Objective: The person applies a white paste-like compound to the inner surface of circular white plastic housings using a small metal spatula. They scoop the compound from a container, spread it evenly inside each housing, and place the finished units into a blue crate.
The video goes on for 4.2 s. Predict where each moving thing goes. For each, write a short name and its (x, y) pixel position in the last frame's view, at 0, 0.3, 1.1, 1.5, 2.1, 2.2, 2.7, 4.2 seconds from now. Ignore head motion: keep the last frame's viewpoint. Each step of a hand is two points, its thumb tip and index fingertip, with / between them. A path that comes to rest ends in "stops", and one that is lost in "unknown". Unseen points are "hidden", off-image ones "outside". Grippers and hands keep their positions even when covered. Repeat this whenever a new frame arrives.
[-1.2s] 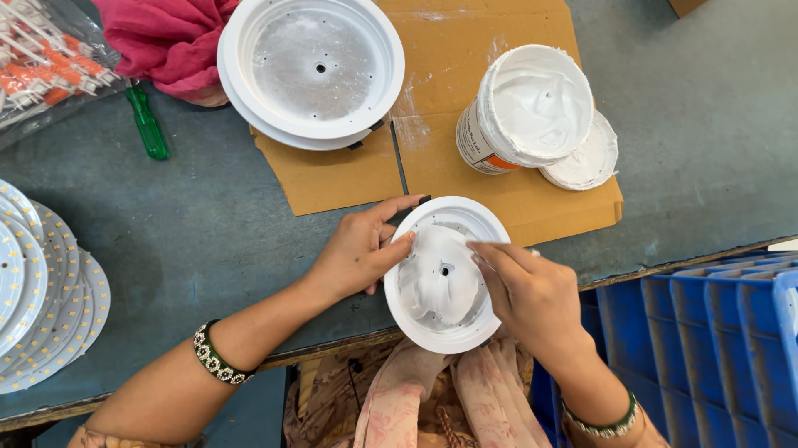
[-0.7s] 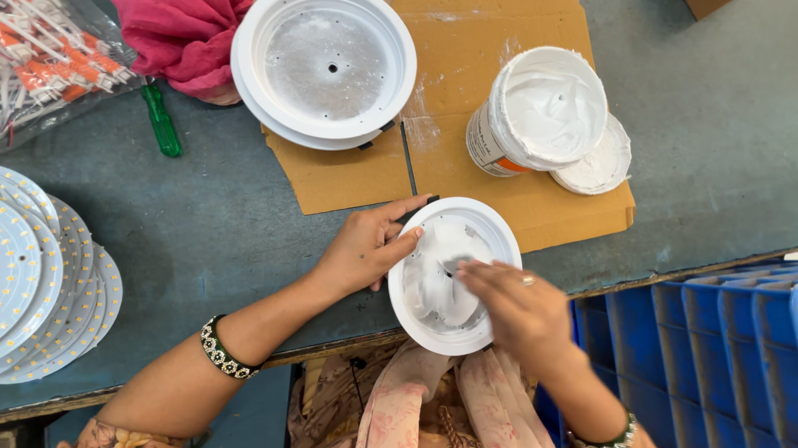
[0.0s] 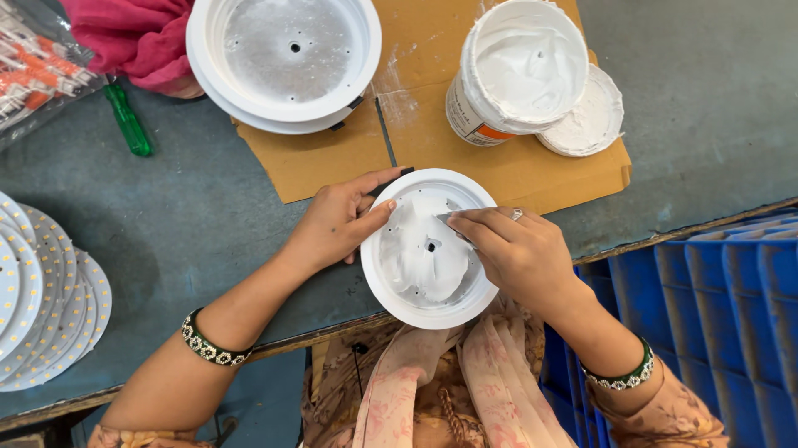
small metal spatula: (450, 220) (459, 246) (560, 233) (586, 229) (561, 225) (556, 225) (563, 224) (592, 227)
stack of round LED boards: (45, 305) (45, 305) (45, 305) (45, 305) (54, 296) (84, 279) (110, 255) (262, 186)
round LED board with plain back: (5, 284) (5, 284) (5, 284) (5, 284) outside (19, 267) (48, 252) (248, 187)
left hand: (394, 207)/(403, 171) (397, 204)/(404, 168) (377, 166)/(357, 119) (20, 146)/outside outside outside outside (182, 209)/(163, 192)
right hand: (476, 236)/(457, 219) (481, 263)/(460, 247) (582, 234)/(573, 217) (610, 223)/(590, 216) (581, 219)/(565, 214) (577, 221)/(564, 214) (583, 220)/(568, 212) (613, 226)/(599, 219)

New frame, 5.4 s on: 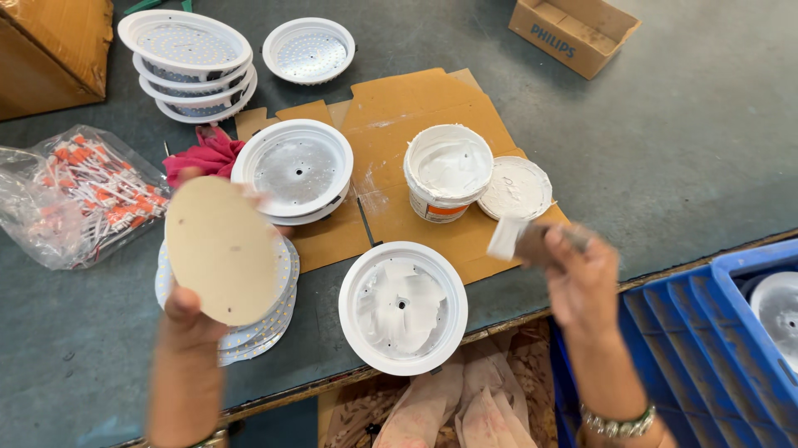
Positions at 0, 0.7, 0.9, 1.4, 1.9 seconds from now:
small metal spatula: (534, 243) (438, 123) (430, 128) (453, 124) (442, 164)
round LED board with plain back: (224, 250) (300, 221) (303, 220) (301, 223) (299, 230)
left hand: (208, 288)/(213, 170) (230, 232)/(306, 163) (231, 227)/(310, 162) (226, 231)/(306, 162) (225, 243)/(302, 167)
right hand: (553, 235)/(542, 225) (440, 129)/(443, 124) (432, 135)/(437, 130) (457, 127)/(453, 118) (453, 163)/(438, 157)

